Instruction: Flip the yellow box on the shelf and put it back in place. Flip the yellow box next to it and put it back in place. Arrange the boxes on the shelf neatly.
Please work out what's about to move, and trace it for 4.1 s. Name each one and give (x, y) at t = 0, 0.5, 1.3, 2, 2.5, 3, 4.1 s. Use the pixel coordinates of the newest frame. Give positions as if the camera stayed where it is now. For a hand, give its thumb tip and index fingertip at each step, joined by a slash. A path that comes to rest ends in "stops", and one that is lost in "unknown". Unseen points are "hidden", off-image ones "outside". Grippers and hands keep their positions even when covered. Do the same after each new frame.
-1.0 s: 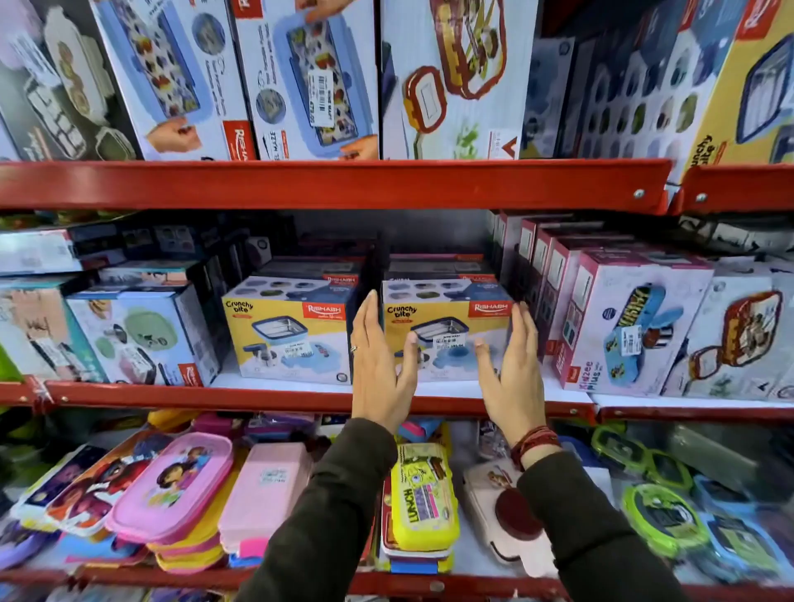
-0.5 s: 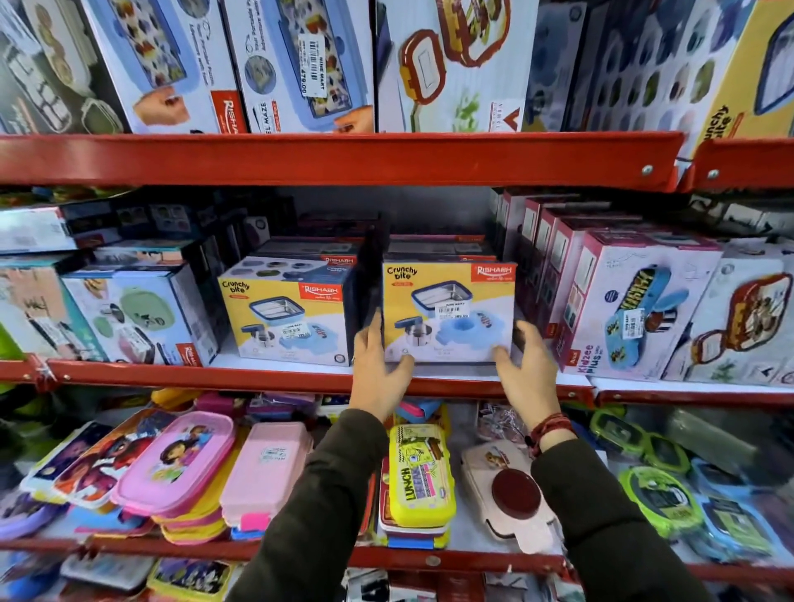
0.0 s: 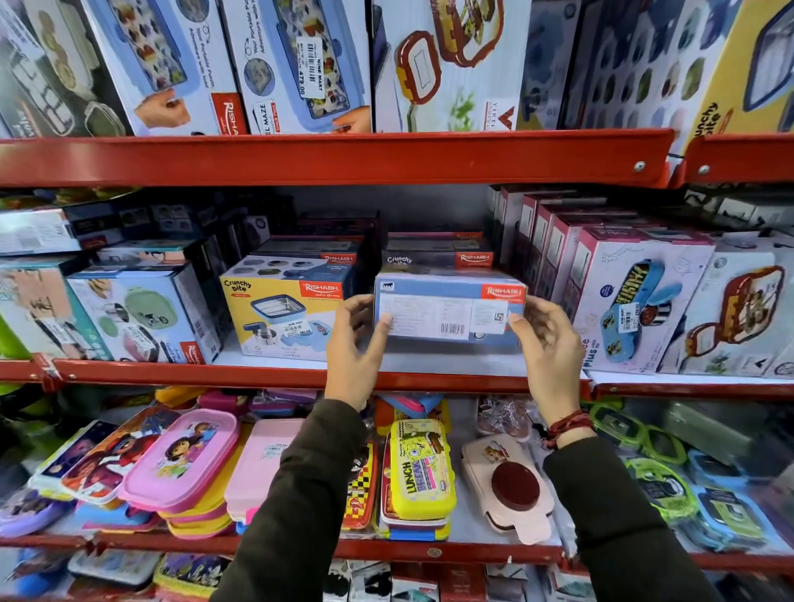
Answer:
left hand: (388, 319)/(375, 300) (384, 316)/(372, 285) (342, 331)/(335, 294) (224, 334)/(225, 318) (207, 345)/(191, 320) (223, 324)/(208, 282) (187, 303)/(207, 287)
right hand: (509, 318)/(520, 301) (494, 319)/(507, 292) (417, 346)/(424, 313) (339, 349)/(344, 330) (342, 327)/(336, 318) (330, 329)/(345, 298) (320, 315)/(335, 298)

